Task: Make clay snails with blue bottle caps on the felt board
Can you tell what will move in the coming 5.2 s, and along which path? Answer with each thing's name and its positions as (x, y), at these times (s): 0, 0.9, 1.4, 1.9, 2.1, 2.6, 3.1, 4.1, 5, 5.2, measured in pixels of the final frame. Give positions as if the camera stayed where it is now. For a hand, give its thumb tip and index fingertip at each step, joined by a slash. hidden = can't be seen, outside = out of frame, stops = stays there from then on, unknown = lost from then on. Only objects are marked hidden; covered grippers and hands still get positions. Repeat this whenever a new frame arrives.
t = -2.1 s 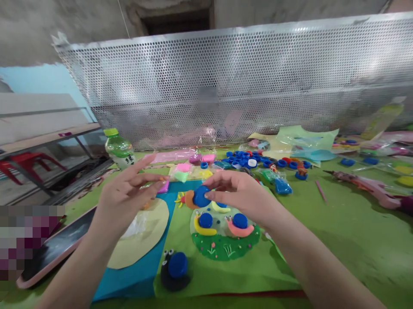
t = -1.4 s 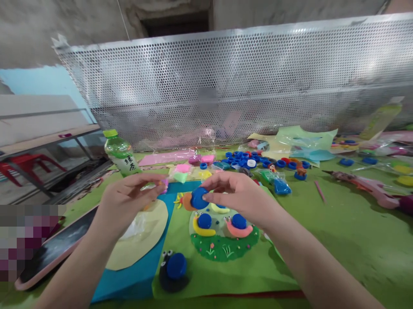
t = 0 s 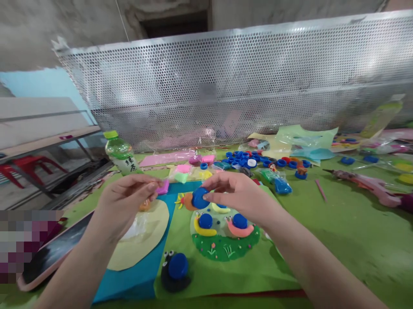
orange clay snail with blue bottle cap shell: (197, 199) (189, 215) (188, 220) (188, 220) (188, 218) (191, 212) (192, 212) (192, 212) (190, 215) (191, 215)
left hand: (156, 184)/(154, 182) (164, 205)/(163, 205) (173, 210)/(171, 211) (173, 211)/(175, 211) (162, 202)/(177, 201) (159, 199)/(179, 207) (178, 218)/(181, 212) (178, 205)/(183, 201) (174, 202)/(179, 204) (173, 202)/(179, 201)
right hand: (203, 198)/(203, 192) (195, 212)/(193, 205) (193, 215)/(192, 208) (192, 215)/(191, 209) (193, 214)/(192, 207) (195, 210)/(195, 203) (196, 208)/(194, 202) (196, 207)/(195, 202) (193, 208)/(192, 206) (195, 209)/(193, 206)

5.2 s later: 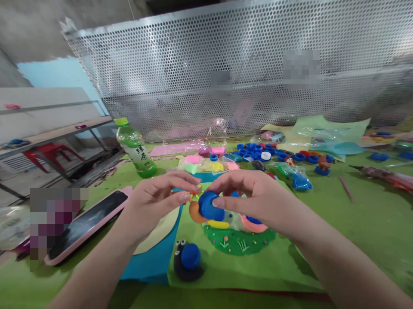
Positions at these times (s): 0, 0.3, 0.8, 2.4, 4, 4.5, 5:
orange clay snail with blue bottle cap shell: (207, 207) (215, 191) (227, 173) (234, 168) (233, 170) (231, 172) (228, 176)
left hand: (189, 192)/(194, 191) (190, 177)/(192, 166) (199, 197)/(207, 191) (188, 179)/(188, 181) unknown
right hand: (212, 200)/(209, 197) (220, 187)/(218, 182) (231, 172)/(229, 167) (240, 166)/(237, 159) (239, 168)/(236, 161) (237, 173)/(234, 164) (234, 175)/(231, 167)

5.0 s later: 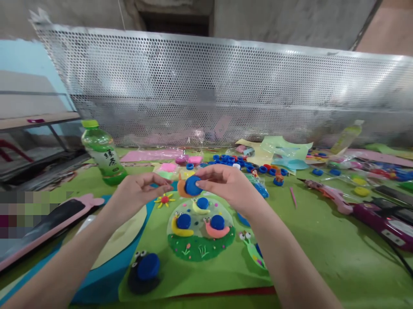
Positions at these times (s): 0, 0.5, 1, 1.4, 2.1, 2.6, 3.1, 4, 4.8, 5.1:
orange clay snail with blue bottle cap shell: (191, 186) (191, 187) (190, 189) (190, 189) (190, 190) (190, 191) (189, 196) (196, 189) (202, 185) (203, 184)
left hand: (169, 188)/(168, 187) (170, 189)/(168, 188) (170, 195)/(172, 192) (170, 195)/(174, 191) (167, 188)/(172, 189) (168, 185)/(175, 188) (171, 185)/(175, 188) (137, 241)/(147, 209) (151, 244)/(162, 215) (144, 254)/(161, 223)
right hand: (195, 185)/(195, 179) (195, 186)/(195, 180) (194, 187)/(195, 180) (194, 187)/(194, 181) (195, 187)/(194, 182) (194, 188)/(194, 183) (194, 192)/(193, 187) (200, 186)/(198, 179) (205, 181)/(204, 175) (207, 180)/(205, 175)

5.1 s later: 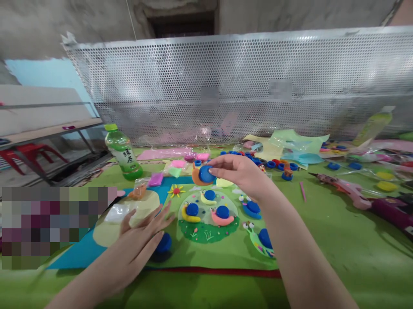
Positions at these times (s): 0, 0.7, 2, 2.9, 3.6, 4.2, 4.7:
orange clay snail with blue bottle cap shell: (205, 175) (205, 174) (205, 174) (207, 172) (201, 176) (189, 192) (188, 194)
left hand: (157, 235)/(171, 211) (161, 229)/(167, 200) (162, 236)/(176, 214) (160, 208)/(162, 188) (171, 206)/(170, 201) (179, 180)/(183, 171) (180, 182)/(184, 174)
right hand: (208, 171)/(207, 167) (208, 170)/(207, 167) (209, 170)/(208, 166) (211, 169)/(210, 165) (204, 174)/(202, 169) (192, 188)/(191, 184) (191, 190)/(190, 184)

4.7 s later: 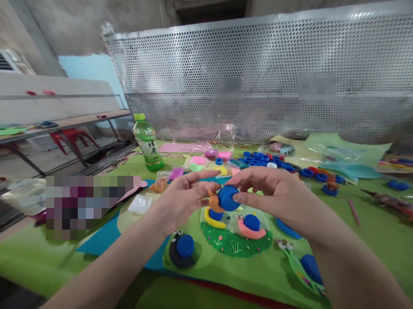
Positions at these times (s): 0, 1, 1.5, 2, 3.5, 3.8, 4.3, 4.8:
left hand: (217, 184)/(217, 173) (213, 176)/(219, 170) (201, 172)/(210, 167) (217, 197)/(210, 166) (206, 185)/(201, 161) (208, 184)/(203, 162) (209, 187)/(203, 160) (207, 187)/(200, 153)
right hand: (231, 196)/(226, 187) (233, 195)/(228, 187) (237, 189)/(233, 181) (236, 190)/(231, 183) (234, 190)/(231, 185) (235, 190)/(231, 186) (236, 190)/(230, 185) (237, 196)/(229, 187)

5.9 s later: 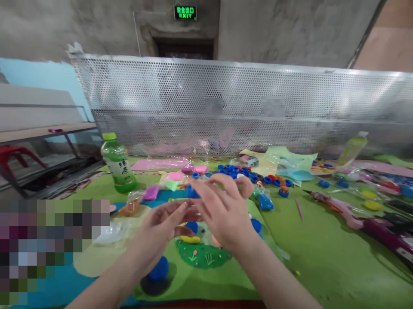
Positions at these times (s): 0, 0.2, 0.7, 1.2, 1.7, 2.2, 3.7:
orange clay snail with blue bottle cap shell: (194, 190) (186, 194) (181, 197) (199, 208) (205, 226) (207, 229) (203, 210)
left hand: (189, 204)/(195, 206) (185, 207)/(184, 218) (177, 204)/(180, 211) (198, 216)/(200, 218) (202, 228)/(209, 227) (204, 229)/(210, 236) (202, 216)/(203, 209)
right hand: (199, 193)/(191, 183) (191, 211)/(177, 204) (189, 220)/(177, 219) (198, 192)/(196, 189) (195, 207)/(194, 211) (196, 207)/(195, 213) unknown

